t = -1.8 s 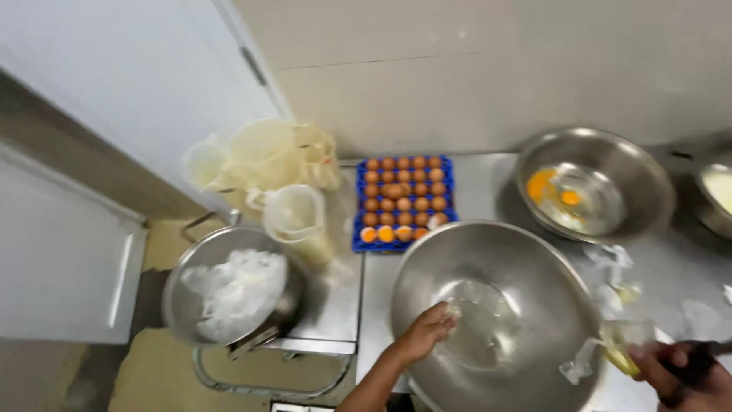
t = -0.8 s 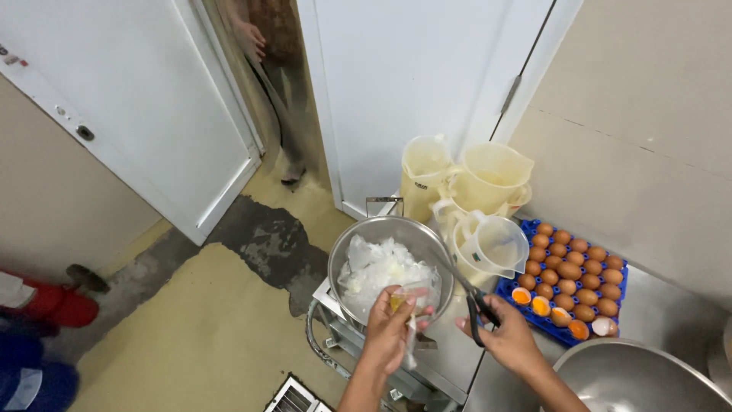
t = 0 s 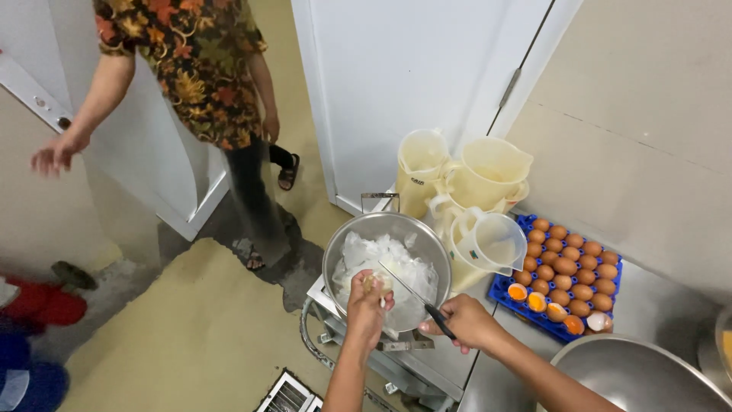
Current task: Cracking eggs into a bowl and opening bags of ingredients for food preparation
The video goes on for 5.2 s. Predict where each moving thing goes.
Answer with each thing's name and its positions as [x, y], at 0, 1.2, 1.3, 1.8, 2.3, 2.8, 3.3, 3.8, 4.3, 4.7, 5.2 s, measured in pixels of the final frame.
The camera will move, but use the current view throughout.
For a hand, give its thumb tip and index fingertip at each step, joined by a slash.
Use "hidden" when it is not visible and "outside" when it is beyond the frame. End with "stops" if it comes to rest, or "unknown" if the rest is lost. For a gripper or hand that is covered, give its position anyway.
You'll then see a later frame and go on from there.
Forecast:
black-handled scissors: [426, 304] outside outside outside outside outside outside outside [504, 317] [443, 322] [425, 317]
small bag of yellow liquid: [373, 286] outside outside outside outside outside outside [465, 310] hidden hidden hidden
small bag of yellow liquid: outside outside outside outside outside outside outside outside [451, 346] [349, 290] [358, 280]
left hand: [379, 283]/[376, 276] outside outside outside outside outside outside [464, 296]/[467, 292] [463, 356]/[459, 325] [374, 298]/[365, 297] [388, 289]/[371, 287]
right hand: [420, 327]/[450, 334] outside outside outside outside outside outside outside [471, 341]/[486, 342] [428, 347]/[450, 346] [414, 334]/[437, 348]

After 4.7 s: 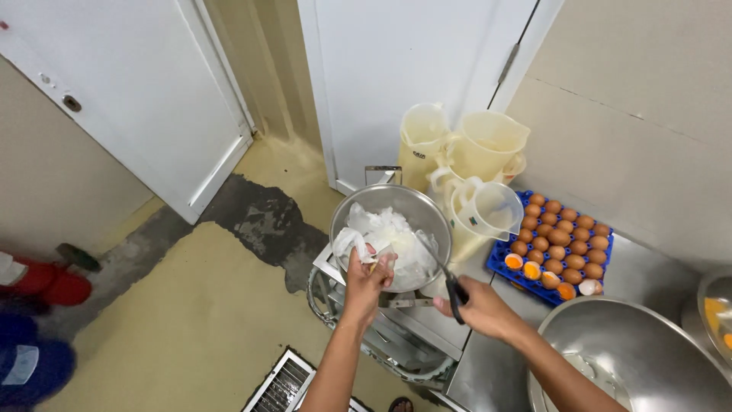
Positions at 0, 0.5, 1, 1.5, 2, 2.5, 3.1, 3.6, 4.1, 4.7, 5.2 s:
black-handled scissors: [448, 277] [432, 273] [573, 353] outside outside outside outside outside outside [513, 282] [480, 238]
small bag of yellow liquid: [360, 250] [368, 242] [463, 309] [567, 375] [556, 379] [553, 366] [567, 378] [578, 381] [364, 219] hidden hidden
small bag of white powder: outside outside outside outside outside outside outside outside [662, 383] [467, 315] [424, 272]
left hand: [385, 255]/[375, 255] [396, 250]/[380, 248] [478, 325]/[469, 310] [571, 392]/[575, 395] [574, 406]/[574, 400] [563, 387]/[550, 394] [583, 401]/[573, 403] [595, 411]/[588, 402] [413, 256]/[390, 233] [468, 315]/[470, 304] [422, 278]/[420, 267]
right hand: [435, 298]/[455, 299] [422, 289]/[443, 301] [565, 368]/[582, 394] outside outside outside outside outside [660, 406]/outside [476, 304]/[494, 309] [460, 264]/[475, 268]

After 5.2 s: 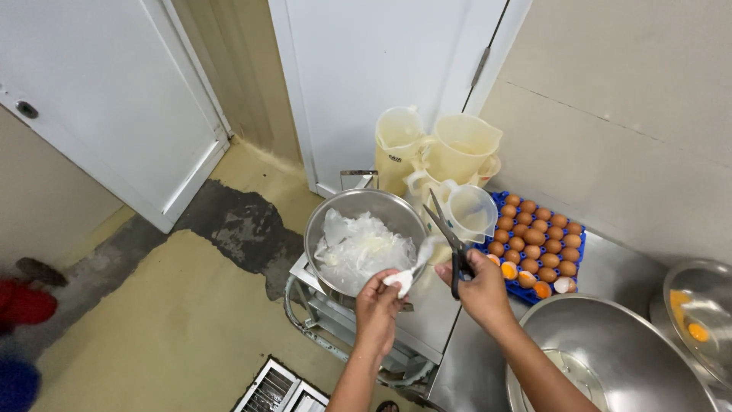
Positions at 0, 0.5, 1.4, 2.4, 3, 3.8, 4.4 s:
black-handled scissors: [455, 244] [417, 292] [612, 402] outside outside outside [557, 317]
small bag of white powder: [400, 280] [376, 267] [524, 350] [599, 396] [585, 397] [561, 362] hidden
small bag of white powder: outside outside outside outside outside outside [502, 347]
left hand: [399, 285]/[397, 274] [377, 261]/[372, 261] [503, 344]/[493, 328] [542, 395]/[561, 377] [539, 379]/[557, 378] [538, 356]/[545, 342] [486, 322]/[475, 288]
right hand: [436, 270]/[452, 274] [406, 307]/[437, 321] outside outside outside outside [508, 337]/[540, 347]

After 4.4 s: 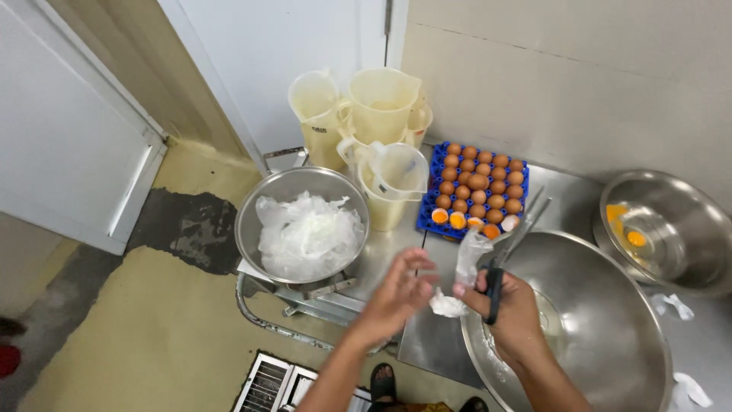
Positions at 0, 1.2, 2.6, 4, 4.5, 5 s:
black-handled scissors: [498, 263] [354, 264] [702, 388] outside outside [472, 266]
small bag of white powder: [450, 303] [308, 254] [569, 317] [568, 319] [489, 265] hidden
small bag of white powder: [690, 390] hidden [682, 387] outside [707, 402] [447, 313]
left hand: [427, 285]/[418, 252] [323, 245]/[315, 239] [516, 327]/[521, 313] [511, 320]/[523, 302] [451, 264]/[451, 258] [416, 288]/[413, 255]
right hand: [456, 292]/[486, 295] [350, 284]/[374, 289] [673, 387]/[678, 408] outside [691, 405]/outside [459, 321]/[477, 305]

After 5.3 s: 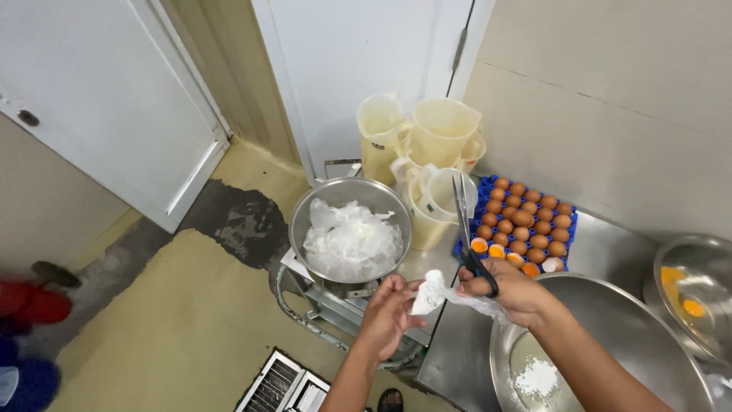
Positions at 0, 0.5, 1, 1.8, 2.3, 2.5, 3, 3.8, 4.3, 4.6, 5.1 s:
black-handled scissors: [468, 246] [432, 223] [415, 296] [430, 273] outside outside outside outside outside outside [632, 341]
small bag of white powder: [432, 293] [411, 285] [353, 254] [371, 257] [535, 351] [539, 363] [550, 350] [548, 346] [579, 360] [562, 344] [328, 213]
small bag of white powder: outside outside outside outside outside outside outside outside outside outside [592, 380]
left hand: [415, 291]/[405, 288] [412, 287]/[393, 292] [356, 247]/[353, 242] [377, 257]/[369, 247] [533, 355]/[541, 344] [529, 364]/[541, 373] [540, 359]/[556, 354] [535, 355]/[548, 352] [569, 365]/[584, 356] [552, 345]/[557, 337] [367, 232]/[356, 208]
right hand: [459, 291]/[472, 282] [434, 265]/[445, 251] [407, 321]/[431, 320] [422, 287]/[449, 304] outside outside outside outside outside outside [590, 372]/[586, 354]

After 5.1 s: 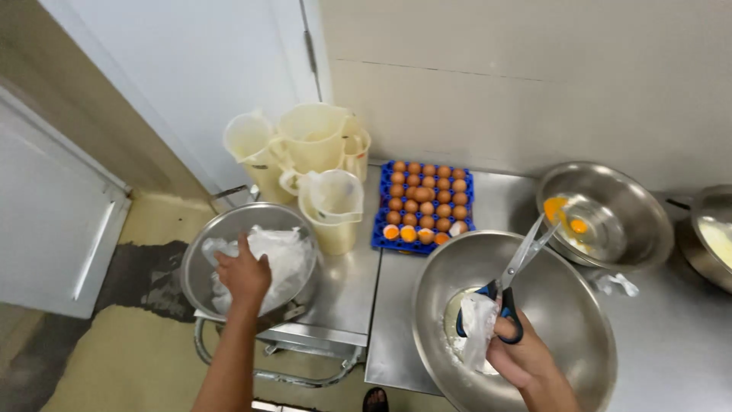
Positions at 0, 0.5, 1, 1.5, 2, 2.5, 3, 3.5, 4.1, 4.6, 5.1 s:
black-handled scissors: [507, 278] [387, 264] [328, 253] [305, 242] [313, 298] [287, 288] [285, 282] [371, 297] [677, 362] [597, 296] [584, 294]
small bag of white powder: [477, 326] [335, 305] [324, 301] [281, 289] [244, 280] [239, 278] [247, 273] [297, 289] [480, 326] [462, 329] [485, 325]
left hand: [269, 254]/[250, 234] [328, 299]/[326, 305] [314, 301]/[303, 303] [293, 283]/[285, 285] [255, 274]/[254, 274] [253, 270]/[251, 270] [258, 267]/[259, 270] [295, 286]/[301, 285] [471, 327]/[465, 334] [452, 333]/[456, 326] [470, 332]/[476, 319]
right hand: [480, 318]/[479, 302] [359, 291]/[372, 294] [328, 286]/[334, 278] [312, 268]/[319, 259] [313, 328]/[334, 314] [281, 303]/[308, 300] [281, 298]/[308, 297] [368, 316]/[392, 324] [652, 369]/[667, 381] [607, 316]/[615, 314] [595, 313]/[603, 306]

